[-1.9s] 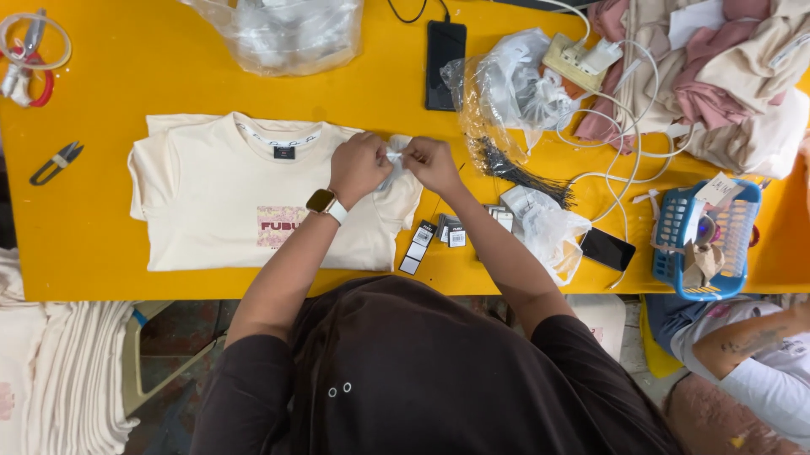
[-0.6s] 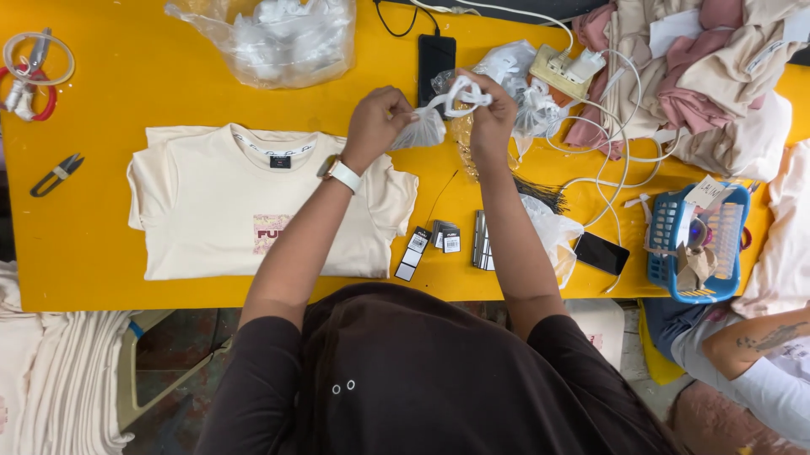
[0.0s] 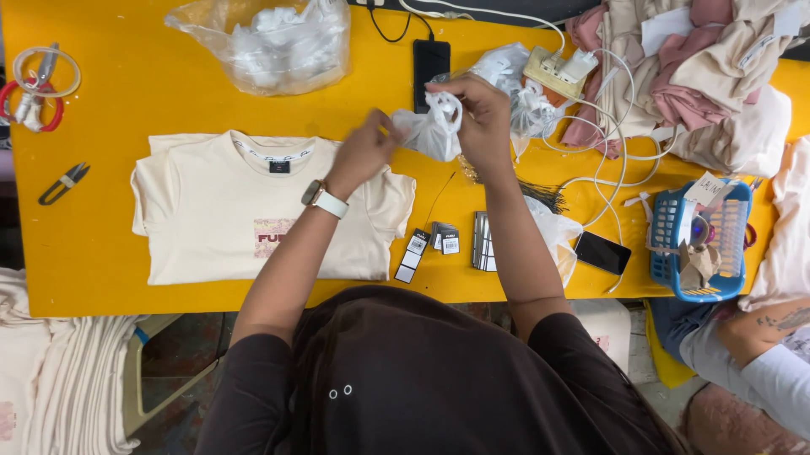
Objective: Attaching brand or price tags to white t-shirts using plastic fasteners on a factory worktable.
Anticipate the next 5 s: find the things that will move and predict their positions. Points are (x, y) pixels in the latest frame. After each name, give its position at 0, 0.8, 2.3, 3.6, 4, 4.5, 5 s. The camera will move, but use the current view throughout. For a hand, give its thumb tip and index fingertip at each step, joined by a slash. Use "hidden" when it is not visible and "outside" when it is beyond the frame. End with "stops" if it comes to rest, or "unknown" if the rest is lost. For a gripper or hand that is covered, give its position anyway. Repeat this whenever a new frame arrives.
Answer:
small white plastic bag of tags: (430, 130) (416, 121) (393, 130) (401, 129) (396, 125) stops
small black barcode tag: hidden hidden (391, 137) (392, 125) (401, 132) (418, 152) (444, 201)
left hand: (406, 127)/(392, 128) (395, 106)/(403, 104) (367, 138)/(381, 117) (389, 115)/(392, 112) (402, 113)/(394, 110) (421, 138)/(398, 129) (437, 191)/(435, 195)
right hand: (430, 103)/(427, 92) (449, 84)/(452, 79) (401, 160)/(413, 122) (540, 191)/(536, 186) (543, 178)/(550, 169) (422, 161)/(422, 161) (492, 238)/(508, 239)

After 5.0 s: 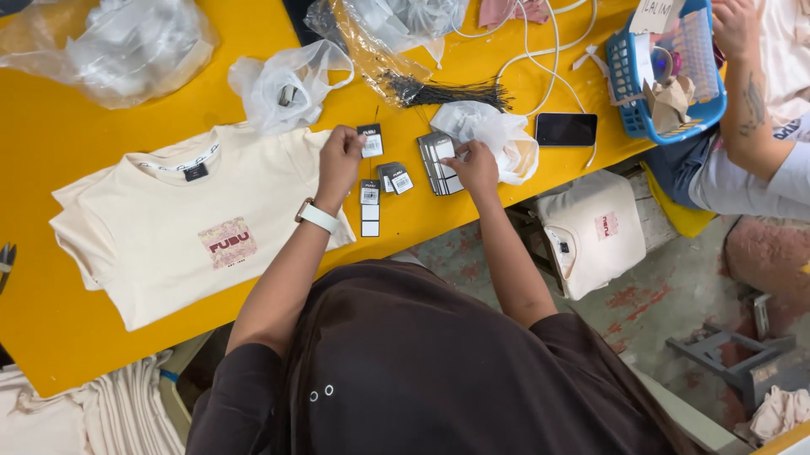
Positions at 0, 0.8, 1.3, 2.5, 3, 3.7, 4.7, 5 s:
small black barcode tag: (370, 140) (363, 190) (193, 218) (116, 237) hidden hidden (154, 219) (154, 219)
long black tag with white panels: (447, 164) (407, 188) (162, 266) (93, 275) hidden hidden (147, 241) (147, 241)
black string fastener: hidden hidden hidden (131, 227) (151, 220) (203, 212) (212, 167) (202, 167)
left hand: (358, 133)/(359, 138) (357, 186)/(354, 185) (187, 217)/(174, 206) (112, 237)/(100, 225) (128, 235)/(129, 224) (199, 233)/(201, 225) (194, 166)/(195, 172) (202, 165)/(201, 170)
right hand: (441, 160)/(459, 155) (421, 174)/(424, 172) (259, 219)/(259, 218) (135, 227)/(127, 229) (161, 220)/(155, 220) (214, 222)/(208, 210) (220, 167)/(205, 153) (206, 167)/(184, 155)

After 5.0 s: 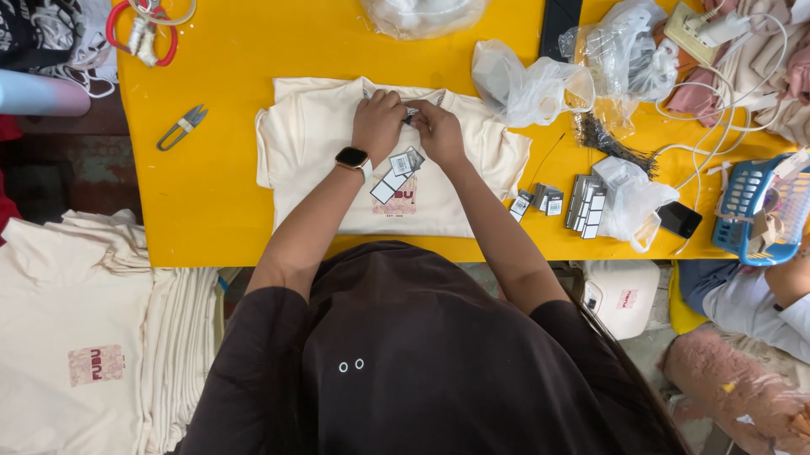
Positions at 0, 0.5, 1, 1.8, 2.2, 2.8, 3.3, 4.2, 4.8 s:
small white plastic bag of tags: (525, 85) (525, 85) (525, 85) (525, 85) (525, 85) (525, 85) (525, 85) (525, 85) (507, 72)
small black barcode tag: (404, 163) (404, 163) (404, 163) (398, 149) stops
black string fastener: (413, 121) (419, 155) (414, 142) (393, 121) (393, 120) (393, 123) (392, 123) (390, 136) (390, 136)
left hand: (403, 117)/(401, 120) (396, 114)/(397, 118) (432, 185)/(433, 185) (387, 124)/(395, 124) (387, 124)/(398, 127) (388, 124)/(397, 129) (390, 126)/(400, 134) (324, 112)/(320, 98) (386, 178)/(394, 162)
right hand: (414, 122)/(407, 104) (416, 129)/(423, 107) (389, 126)/(394, 111) (398, 113)/(393, 112) (396, 115)/(391, 117) (396, 114)/(393, 117) (394, 122)/(396, 116) (505, 184)/(514, 173) (527, 68)/(545, 54)

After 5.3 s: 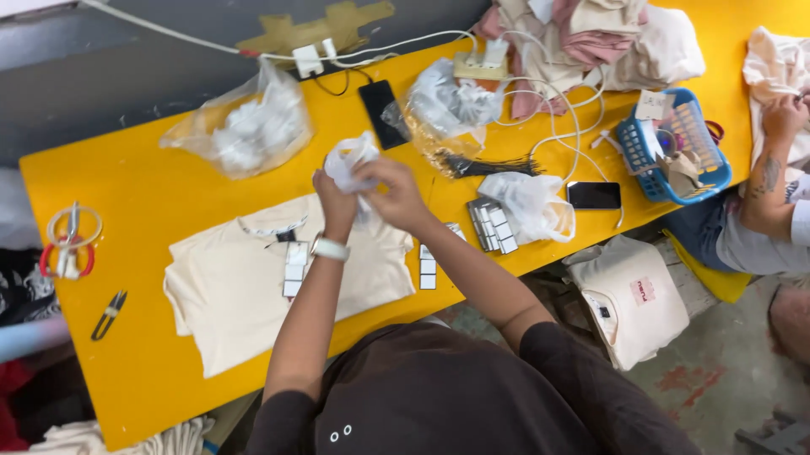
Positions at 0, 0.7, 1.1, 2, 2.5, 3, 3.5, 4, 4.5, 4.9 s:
small white plastic bag of tags: (352, 167) (418, 217) (402, 175) (388, 191) (389, 211) stops
left hand: (319, 168)/(337, 150) (418, 227)/(407, 229) (390, 160)/(390, 153) (378, 178)/(375, 176) (379, 212)/(381, 207) (374, 202)/(375, 199) (369, 204)/(373, 202) (367, 207)/(373, 202) (374, 202)/(377, 200) (371, 206)/(370, 204)
right hand: (359, 190)/(357, 179) (414, 191)/(405, 189) (389, 176)/(385, 174) (389, 190)/(388, 187) (386, 203)/(372, 186) (390, 200)/(385, 194) (384, 200)/(381, 198) (383, 200)/(378, 192) (385, 199)/(383, 196) (382, 204)/(375, 191)

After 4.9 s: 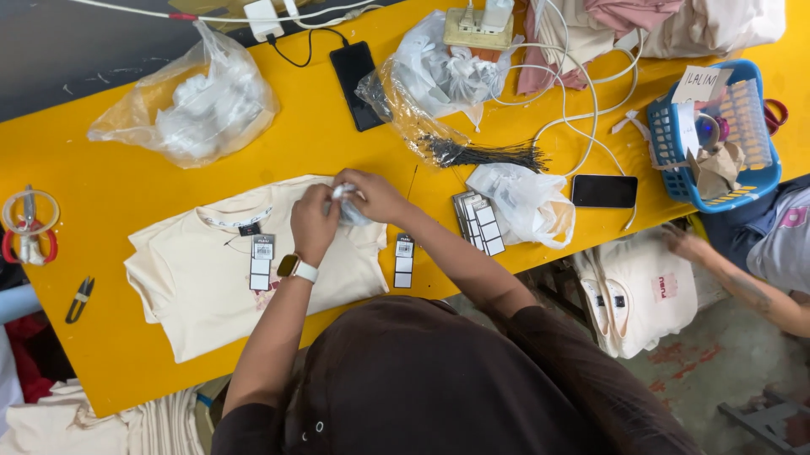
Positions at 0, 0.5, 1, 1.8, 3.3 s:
small white plastic bag of tags: (349, 206) (469, 126) hidden hidden hidden
left hand: (335, 198)/(334, 196) (332, 243)/(334, 232) (405, 266)/(395, 244) (236, 349)/(222, 355) outside
right hand: (346, 197)/(338, 184) (494, 123)/(491, 113) (477, 99)/(502, 72) (272, 324)/(261, 310) (101, 453)/(148, 423)

